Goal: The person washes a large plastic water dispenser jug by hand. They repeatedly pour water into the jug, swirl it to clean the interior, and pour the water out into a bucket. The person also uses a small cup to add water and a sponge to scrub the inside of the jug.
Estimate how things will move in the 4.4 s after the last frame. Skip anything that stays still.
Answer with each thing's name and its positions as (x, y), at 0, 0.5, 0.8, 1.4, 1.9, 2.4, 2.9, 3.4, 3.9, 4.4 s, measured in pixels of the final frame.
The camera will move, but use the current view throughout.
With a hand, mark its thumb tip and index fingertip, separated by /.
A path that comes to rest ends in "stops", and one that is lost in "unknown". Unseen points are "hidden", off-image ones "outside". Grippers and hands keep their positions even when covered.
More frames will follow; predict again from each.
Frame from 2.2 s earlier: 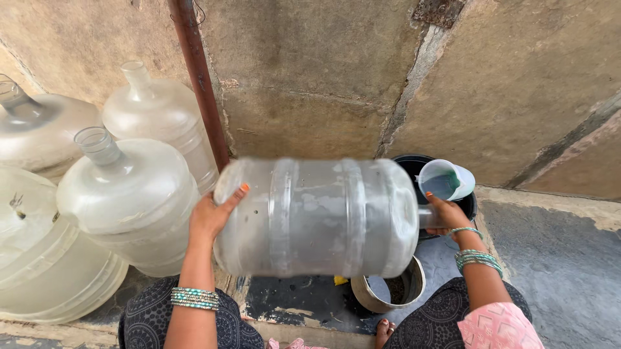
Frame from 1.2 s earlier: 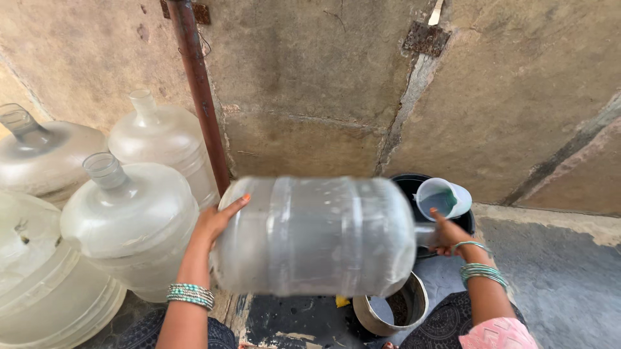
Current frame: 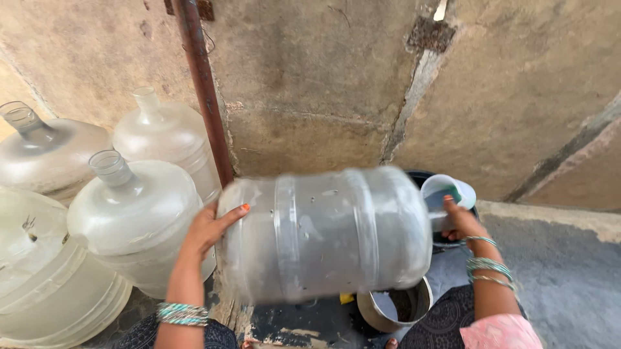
large clear plastic water jug: (324, 235) (351, 161) (323, 238) (346, 172) (319, 236) (317, 230) stops
left hand: (243, 210)/(233, 201) (249, 223)/(220, 165) (259, 211)/(235, 216) (215, 258)/(202, 177) (240, 208)/(231, 213) (235, 212)/(222, 214) (235, 208)/(220, 211) (237, 199)/(227, 203) (242, 216)/(230, 214) (244, 227)/(231, 223)
right hand: (445, 198)/(439, 217) (491, 186)/(469, 174) (436, 206)/(434, 226) (498, 185)/(471, 177) (433, 202)/(431, 216) (427, 200)/(430, 215) (422, 201)/(423, 217) (421, 208)/(426, 225) (428, 214)/(437, 228) (436, 206)/(438, 224)

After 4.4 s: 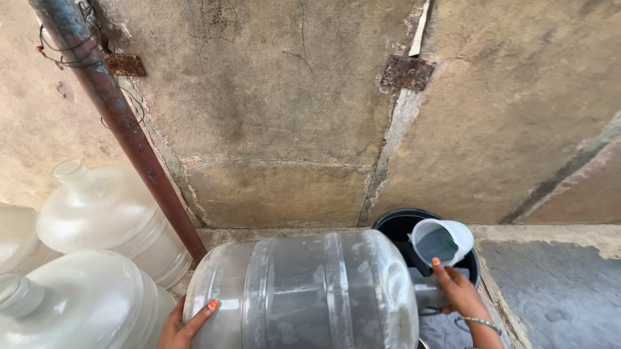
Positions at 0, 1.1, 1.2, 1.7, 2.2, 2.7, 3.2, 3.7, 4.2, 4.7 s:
large clear plastic water jug: (303, 296) (317, 254) (318, 244) (306, 301) (335, 263) (306, 281) (325, 245) (307, 276) (294, 260) (305, 321)
left hand: (211, 303)/(198, 292) outside/(103, 325) outside/(128, 301) (211, 299)/(195, 287) outside/(173, 271) (186, 306)/(186, 271) outside/(136, 299) (190, 299)/(186, 266) (160, 337)/(138, 277) (181, 315)/(178, 294)
right hand: (436, 259)/(439, 272) (545, 263)/(513, 245) (533, 259)/(504, 247) (442, 253)/(439, 275) (522, 253)/(499, 251) (480, 256)/(466, 257) (527, 262)/(489, 242) (472, 250)/(464, 268) (493, 255)/(465, 253) (442, 258)/(438, 262)

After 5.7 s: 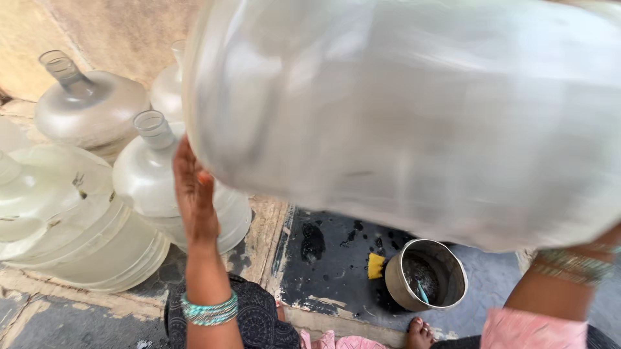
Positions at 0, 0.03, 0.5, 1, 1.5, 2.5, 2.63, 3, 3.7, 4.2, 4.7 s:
large clear plastic water jug: (417, 111) (419, 115) (418, 147) (504, 115) (445, 118) (423, 155) (424, 146) (494, 148) (509, 152) (555, 123) (466, 100)
left hand: (211, 179)/(195, 136) (223, 189)/(199, 131) (466, 169)/(447, 78) unknown
right hand: (404, 127)/(411, 136) (409, 131)/(415, 140) (414, 187)/(415, 194) (419, 187)/(416, 192) (406, 210)/(401, 213) (422, 229)/(416, 229) (424, 227)/(418, 227) (429, 222)/(422, 220) (438, 220)/(430, 215) (441, 212)/(433, 205) (426, 220)/(417, 212)

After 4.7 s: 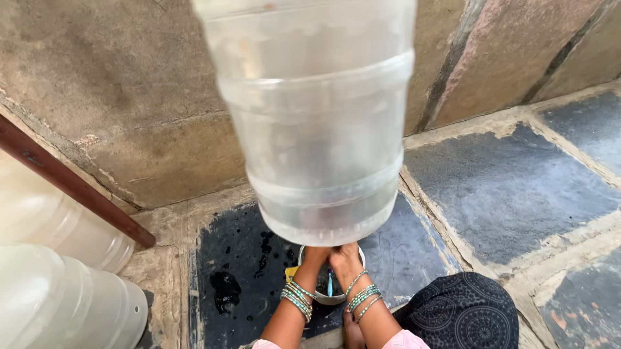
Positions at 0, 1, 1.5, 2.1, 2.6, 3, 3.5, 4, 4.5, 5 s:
large clear plastic water jug: (318, 107) (241, 88) (268, 103) (226, 126) (153, 205) (248, 232) (228, 241) stops
white plastic mug with green stain: hidden (363, 173) (363, 173) (363, 173) (363, 173) (363, 173) (363, 173) (321, 149) (316, 153) (324, 168)
left hand: (347, 214)/(336, 206) (318, 200)/(304, 184) (316, 208)/(302, 195) (310, 210)/(298, 200) (313, 210)/(309, 200) (227, 214)/(256, 193) (200, 205)/(239, 199) (171, 212)/(230, 230) (191, 209)/(246, 230) (199, 214)/(244, 226)
right hand: (343, 224)/(334, 219) (314, 208)/(305, 208) (313, 211)/(303, 210) (314, 222)/(305, 217) (342, 227)/(327, 224) (348, 233)/(333, 233) (337, 246)/(338, 239) (358, 157)/(372, 134) (353, 173)/(352, 151) (366, 156)/(366, 153)

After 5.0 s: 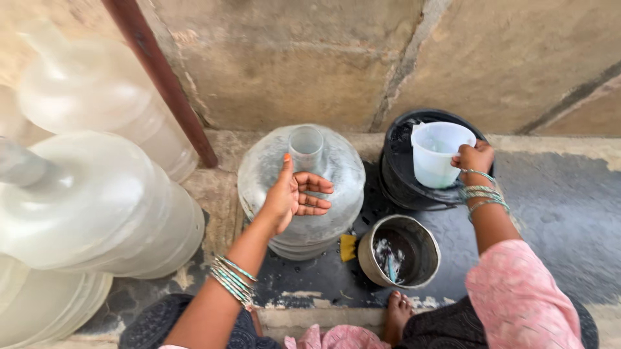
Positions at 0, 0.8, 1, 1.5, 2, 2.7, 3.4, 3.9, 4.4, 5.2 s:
large clear plastic water jug: (302, 192) (302, 192) (302, 192) (302, 192) (302, 192) (302, 192) (302, 192) (305, 199) (303, 209) (364, 157)
white plastic mug with green stain: (442, 153) (327, 97) (307, 101) (320, 97) (318, 87) (331, 56) (441, 156) (469, 178) stops
left hand: (282, 157)/(322, 186) (332, 173)/(300, 141) (334, 175)/(304, 144) (335, 175)/(302, 143) (335, 175)/(303, 149) (333, 176)/(301, 145) (336, 251)/(325, 194) (333, 235)/(333, 188) (225, 210)/(214, 213) (165, 178)/(192, 163)
right hand: (461, 146)/(461, 143) (398, 84)/(392, 47) (392, 84)/(385, 46) (393, 80)/(389, 36) (389, 73)/(381, 24) (398, 55)/(391, 2) (461, 158)/(474, 144) (371, 163)/(382, 140) (347, 146)/(344, 132) outside

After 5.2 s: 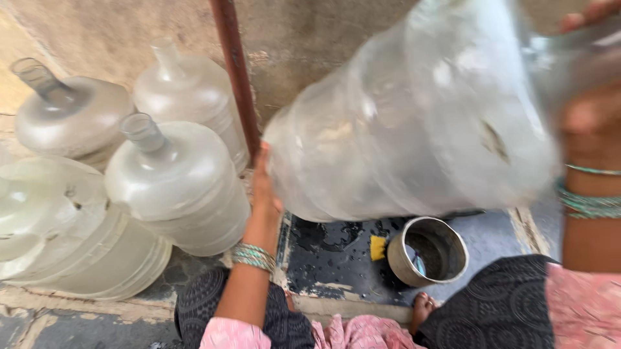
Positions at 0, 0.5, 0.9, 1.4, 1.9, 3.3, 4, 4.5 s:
large clear plastic water jug: (412, 126) (380, 140) (369, 171) (428, 107) (409, 108) (371, 171) (397, 115) (399, 117)
left hand: (257, 150)/(267, 145) (250, 135)/(253, 143) (294, 143)/(271, 152) (340, 107)/(306, 79) (266, 108)/(273, 109) (298, 142)/(272, 146) (298, 132)/(278, 112) (246, 129)/(256, 134)
right hand: outside/(613, 13) (522, 127)/(511, 140) (473, 173)/(463, 190) (509, 160)/(487, 160) (524, 149)/(506, 152) (467, 182)/(456, 197) (499, 156)/(479, 156) (525, 150)/(510, 153)

